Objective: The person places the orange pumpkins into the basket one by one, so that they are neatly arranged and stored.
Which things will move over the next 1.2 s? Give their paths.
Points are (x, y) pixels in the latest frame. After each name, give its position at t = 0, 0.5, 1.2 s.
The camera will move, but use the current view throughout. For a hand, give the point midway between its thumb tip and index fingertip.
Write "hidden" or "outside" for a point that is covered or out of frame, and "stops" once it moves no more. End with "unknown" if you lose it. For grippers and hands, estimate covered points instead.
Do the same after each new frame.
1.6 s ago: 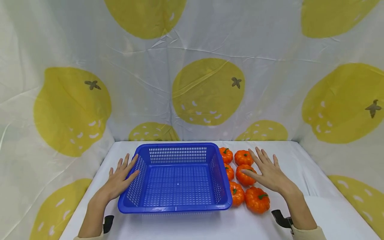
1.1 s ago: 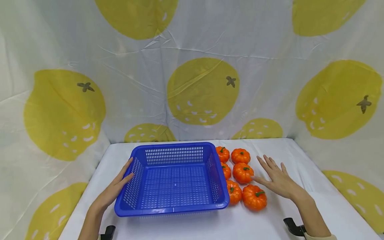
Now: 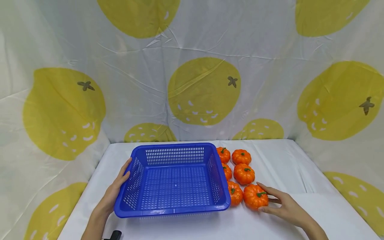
orange pumpkin: (256, 197) (254, 184) (215, 153)
right hand: (263, 198) (261, 183) (225, 152)

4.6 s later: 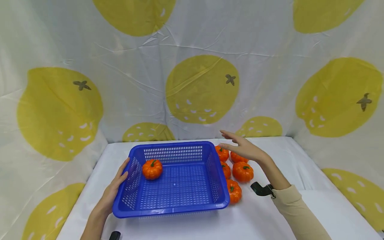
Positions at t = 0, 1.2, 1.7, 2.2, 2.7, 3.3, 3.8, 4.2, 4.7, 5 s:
orange pumpkin: (239, 156) (239, 156) (240, 155) (238, 146) (230, 139) (207, 137) (183, 142) (172, 148) (170, 157) (172, 160)

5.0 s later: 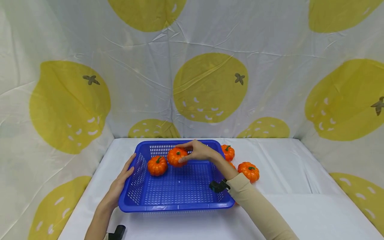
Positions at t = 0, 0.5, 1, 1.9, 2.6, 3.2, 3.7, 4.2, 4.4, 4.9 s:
orange pumpkin: (178, 157) (179, 165) (179, 168) (177, 166) stops
right hand: (181, 155) (182, 163) (183, 166) (182, 165) (181, 157) (201, 138) (232, 142) (255, 160) (259, 167) (253, 170)

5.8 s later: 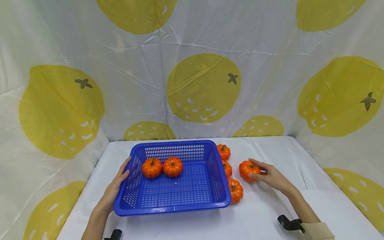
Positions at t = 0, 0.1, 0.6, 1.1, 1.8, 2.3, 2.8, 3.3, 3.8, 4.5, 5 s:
orange pumpkin: (250, 171) (250, 169) (239, 152) (215, 142) (187, 141) (177, 147) (185, 151) (191, 159) (195, 167) stops
right hand: (253, 167) (254, 165) (244, 149) (220, 139) (190, 137) (181, 143) (187, 148) (193, 157) (196, 166) stops

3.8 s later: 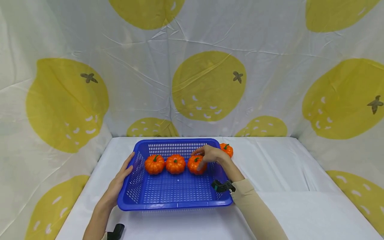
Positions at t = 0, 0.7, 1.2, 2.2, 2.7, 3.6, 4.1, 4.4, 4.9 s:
right hand: (199, 164) (198, 163) (198, 162) (197, 149) (219, 136) (239, 149) (234, 150) stops

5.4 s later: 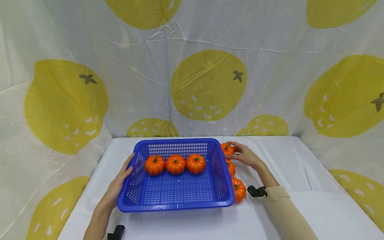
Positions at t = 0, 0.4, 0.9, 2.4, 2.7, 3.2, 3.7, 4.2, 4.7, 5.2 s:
orange pumpkin: (227, 151) (232, 153) (238, 157) (165, 165) (156, 172) (154, 188) stops
right hand: (232, 150) (237, 151) (241, 153) (166, 162) (158, 170) (155, 186) (159, 186) (159, 184) (189, 163) (239, 154)

